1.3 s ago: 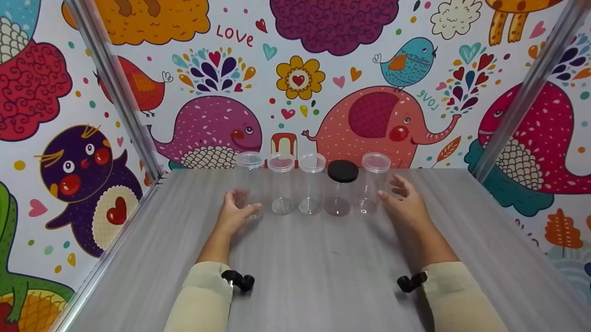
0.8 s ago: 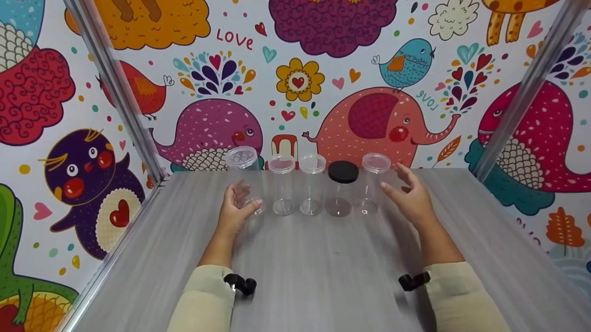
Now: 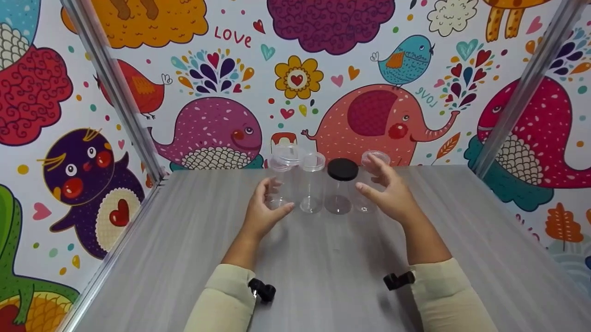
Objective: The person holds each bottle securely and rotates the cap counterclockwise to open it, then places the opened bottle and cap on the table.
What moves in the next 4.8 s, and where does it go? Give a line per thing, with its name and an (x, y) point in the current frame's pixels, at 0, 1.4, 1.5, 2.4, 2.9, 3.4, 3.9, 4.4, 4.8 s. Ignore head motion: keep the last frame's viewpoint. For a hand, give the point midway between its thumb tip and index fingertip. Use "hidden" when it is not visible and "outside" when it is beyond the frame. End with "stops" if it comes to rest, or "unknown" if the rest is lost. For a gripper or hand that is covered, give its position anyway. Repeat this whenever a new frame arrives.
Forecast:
clear plastic jar: (281, 181) (318, 187) (318, 187) (319, 191) stops
clear screw lid: (287, 155) (338, 167) (338, 168) (340, 171) stops
left hand: (285, 194) (310, 199) (310, 200) (313, 203) stops
right hand: (361, 174) (340, 174) stops

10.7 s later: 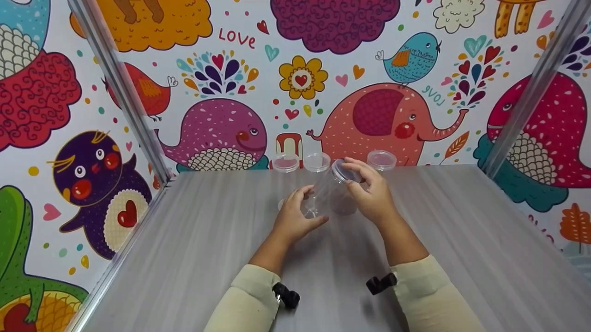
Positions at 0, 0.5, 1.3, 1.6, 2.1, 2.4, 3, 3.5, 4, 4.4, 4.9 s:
clear plastic jar: (327, 192) (327, 192) (327, 191) (327, 191) (327, 191) (328, 191) (327, 192) (327, 191) (314, 184) (287, 179) (239, 174)
clear screw lid: (345, 172) (348, 173) (346, 171) (348, 172) (347, 172) (346, 172) (348, 174) (347, 171) (361, 166) (379, 167) (412, 171)
left hand: (321, 206) (322, 207) (321, 206) (321, 206) (321, 207) (321, 206) (322, 207) (321, 206) (312, 200) (289, 195) (245, 190)
right hand: (344, 178) (344, 175) (345, 177) (345, 172) (345, 177) (346, 179) (342, 175) (343, 175) (355, 169) (377, 170) (409, 168)

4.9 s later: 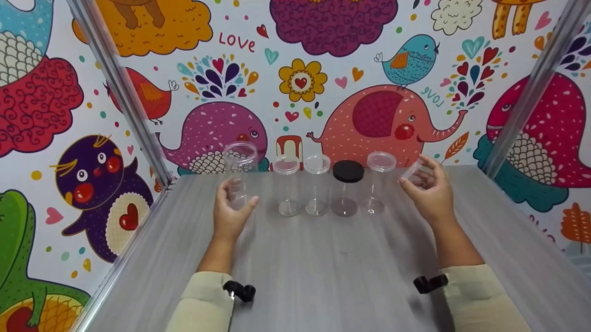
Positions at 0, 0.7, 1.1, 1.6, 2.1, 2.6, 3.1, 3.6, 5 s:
clear plastic jar: (240, 176) (204, 182) (196, 186) stops
clear screw lid: (412, 172) (413, 191) (398, 198) stops
left hand: (245, 193) (208, 197) (200, 200) (196, 201) (191, 203) (190, 206) (199, 211) (230, 211) (286, 199)
right hand: (408, 169) (415, 192) (403, 202) (401, 203) (401, 202) (402, 202) (408, 193) (414, 177) (389, 170)

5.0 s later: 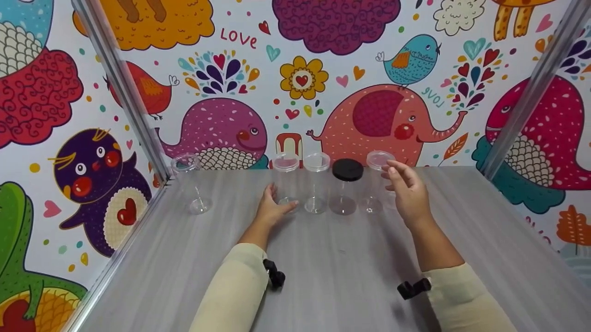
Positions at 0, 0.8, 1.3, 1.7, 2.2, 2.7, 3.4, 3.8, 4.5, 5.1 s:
clear plastic jar: (286, 187) (279, 182) (306, 174) (316, 175) (315, 185) (318, 191) (322, 192) stops
clear screw lid: (285, 162) (280, 158) (316, 151) (332, 156) (337, 171) (341, 177) (342, 175) stops
left hand: (284, 196) (280, 194) (302, 182) (310, 185) (309, 196) (310, 200) (314, 204) stops
right hand: (389, 169) (383, 167) (362, 161) (353, 163) (341, 176) (338, 180) (342, 181) (343, 180) stops

